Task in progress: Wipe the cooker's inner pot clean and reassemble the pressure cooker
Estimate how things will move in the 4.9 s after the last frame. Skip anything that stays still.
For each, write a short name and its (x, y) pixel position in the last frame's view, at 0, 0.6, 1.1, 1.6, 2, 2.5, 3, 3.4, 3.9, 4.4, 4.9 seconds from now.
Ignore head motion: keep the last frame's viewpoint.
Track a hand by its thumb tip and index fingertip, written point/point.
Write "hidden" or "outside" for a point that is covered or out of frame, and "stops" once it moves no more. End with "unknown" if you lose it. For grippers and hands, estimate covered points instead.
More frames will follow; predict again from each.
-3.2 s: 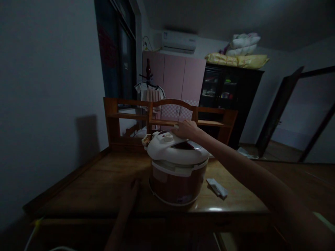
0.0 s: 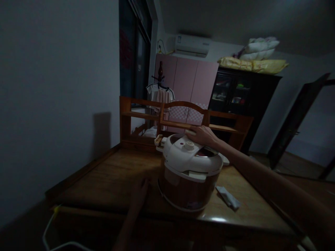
left hand: (148, 179)/(150, 180) (147, 179)/(149, 180) (148, 179)/(150, 179) (143, 173)/(146, 173) (155, 136)/(161, 139) (165, 137)/(167, 136) (167, 138)/(168, 136) (170, 139)/(171, 137) stops
right hand: (187, 133)/(190, 132) (188, 135)/(185, 132) (183, 133)/(184, 129) (226, 137)/(220, 141) (222, 164)/(219, 171) (221, 165)/(218, 173) (221, 165)/(218, 173) (220, 165)/(217, 174) stops

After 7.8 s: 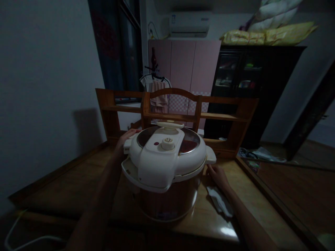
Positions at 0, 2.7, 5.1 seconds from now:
white pressure cooker lid: (166, 147) (166, 147) (239, 146)
brown pressure cooker body: (166, 194) (166, 194) (234, 182)
left hand: (136, 130)/(141, 132) (136, 136)/(143, 133) (194, 133)/(196, 131)
right hand: (208, 164)/(207, 175) outside/(236, 199) (278, 149)/(270, 149)

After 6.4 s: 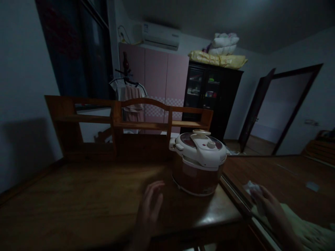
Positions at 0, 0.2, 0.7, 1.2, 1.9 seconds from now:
white paper tissue: (219, 210) (224, 210) (194, 214) (191, 212) (189, 211)
left hand: (162, 191)/(164, 183) (185, 222)/(185, 212) (190, 211)/(189, 211) (189, 202)/(186, 201) (178, 204)/(175, 200)

